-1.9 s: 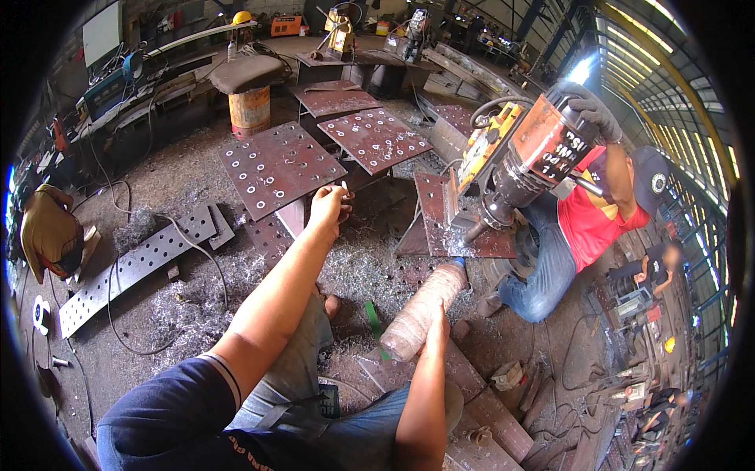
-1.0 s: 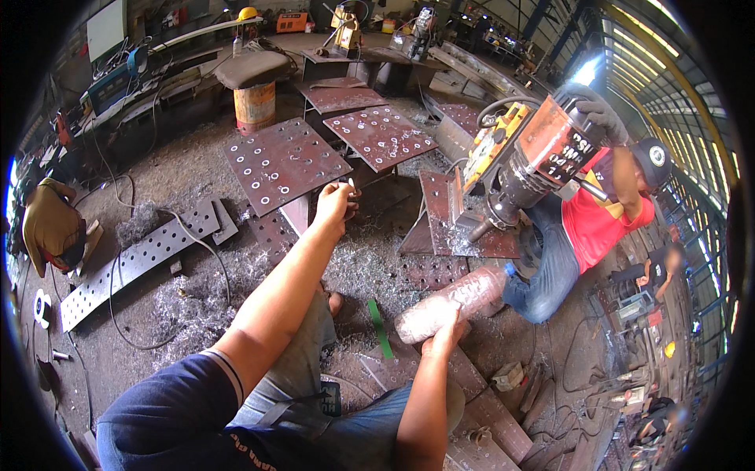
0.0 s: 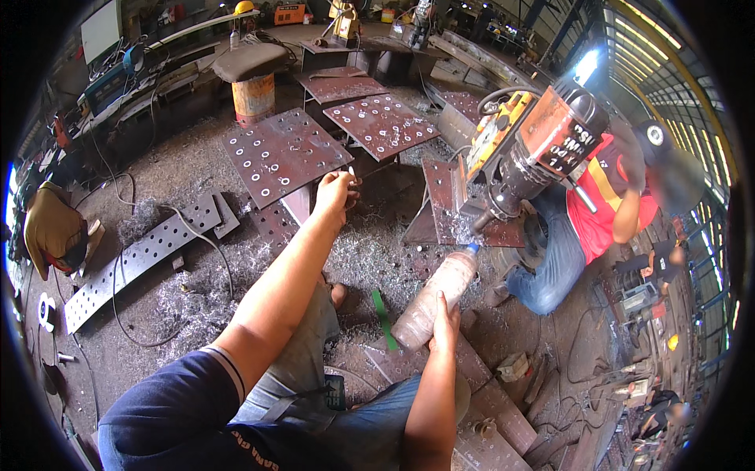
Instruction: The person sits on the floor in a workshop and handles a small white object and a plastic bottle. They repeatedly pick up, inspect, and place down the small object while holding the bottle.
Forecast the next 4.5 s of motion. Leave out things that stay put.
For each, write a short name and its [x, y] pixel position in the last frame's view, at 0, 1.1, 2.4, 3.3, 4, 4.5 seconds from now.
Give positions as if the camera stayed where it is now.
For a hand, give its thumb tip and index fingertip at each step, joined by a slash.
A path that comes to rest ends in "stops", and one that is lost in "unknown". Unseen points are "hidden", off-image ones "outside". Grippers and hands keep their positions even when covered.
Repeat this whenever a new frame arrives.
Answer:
clear plastic bottle with blue cap: [436, 298] [420, 208] [406, 203] stops
small white cigarette: [352, 172] [408, 171] [391, 168] stops
flat green strip: [385, 319] [385, 319] [477, 267] [448, 256] stops
left hand: [351, 174]/[350, 175] [435, 219]/[411, 182] [422, 214]/[393, 180] stops
right hand: [442, 292]/[448, 291] [410, 299]/[419, 301] [483, 303]/[489, 294] [459, 296]/[460, 282] [452, 290]/[453, 275] [453, 291]/[454, 275]

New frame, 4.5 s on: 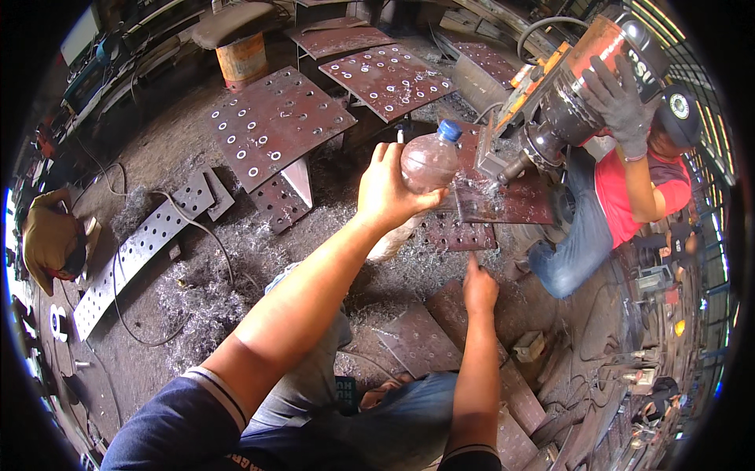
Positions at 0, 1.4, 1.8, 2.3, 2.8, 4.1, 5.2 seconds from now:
clear plastic bottle with blue cap: [418, 185] [402, 171] [399, 170] [398, 170] [405, 166] [406, 166] [401, 172]
small white cigarette: [400, 137] [375, 121] [372, 122] [372, 122] [374, 117] [374, 119] [380, 124]
flat green strip: [472, 245] hidden hidden hidden [484, 236] [402, 309] [392, 305]
left hand: [444, 194]/[404, 154] [430, 178]/[385, 135] [426, 176]/[381, 135] [427, 175]/[383, 136] [432, 175]/[385, 135] [422, 177]/[381, 134] [428, 177]/[386, 138]
right hand: [474, 273]/[475, 255] [463, 232]/[466, 225] [482, 245]/[485, 230] [486, 247]/[485, 230] [484, 260]/[487, 244] [422, 328]/[425, 310] [428, 316]/[439, 303]

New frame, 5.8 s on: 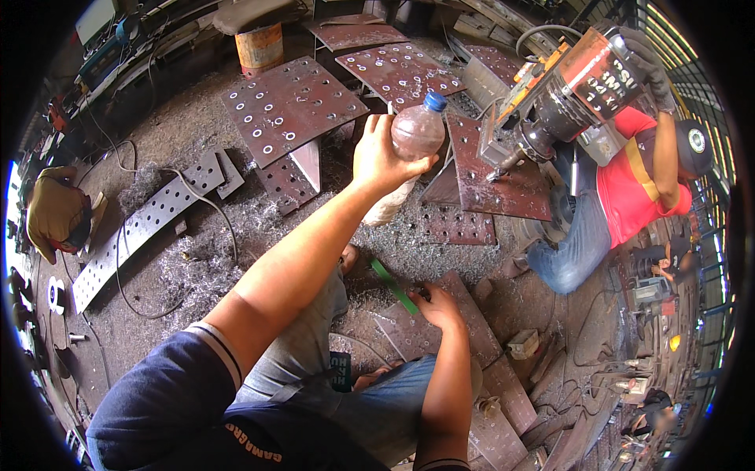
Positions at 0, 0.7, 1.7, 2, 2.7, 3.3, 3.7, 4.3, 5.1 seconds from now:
clear plastic bottle with blue cap: [407, 155] [404, 156] [404, 156] [404, 156] [404, 154] [411, 192] [439, 240] [475, 254] [458, 241]
small white cigarette: [390, 108] [389, 109] [386, 109] [386, 109] [387, 108] [411, 136] [403, 142] [391, 151] [402, 144]
left hand: [434, 160]/[396, 122] [431, 159]/[395, 122] [431, 158]/[394, 121] [431, 159]/[394, 121] [432, 159]/[394, 121] [449, 189]/[412, 149] [474, 229]/[450, 193] [413, 161]/[400, 159] [410, 145]/[408, 152]
right hand: [412, 293]/[420, 284] [407, 295]/[416, 286] [405, 295]/[414, 286] [405, 295]/[413, 285] [404, 295]/[415, 284] [410, 281]/[418, 267] [423, 269]/[444, 249] [462, 260]/[465, 256] [460, 241]/[459, 247]

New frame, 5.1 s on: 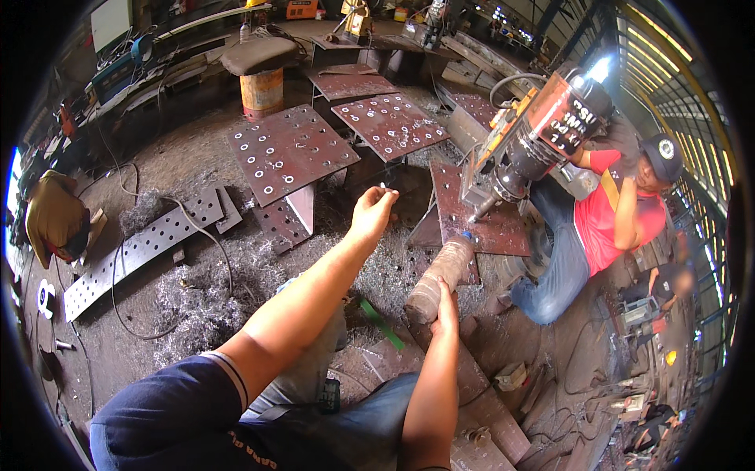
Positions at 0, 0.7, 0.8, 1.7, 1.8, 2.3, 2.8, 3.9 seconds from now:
clear plastic bottle with blue cap: [440, 278] [441, 273] [441, 274] [469, 271] [471, 274] [467, 277] [442, 279] [445, 268]
left hand: [395, 191]/[394, 197] [395, 195]/[395, 199] [396, 196]/[396, 200] [384, 193]/[388, 194] [385, 196]/[390, 196] [382, 203]/[378, 202] [385, 202]/[378, 199] [379, 196]/[383, 194]
right hand: [442, 277]/[442, 284] [445, 272]/[445, 273] [445, 273]/[446, 274] [450, 280]/[474, 287] [453, 281]/[477, 287] [454, 284]/[474, 288] [439, 284]/[450, 289] [429, 275]/[445, 274]

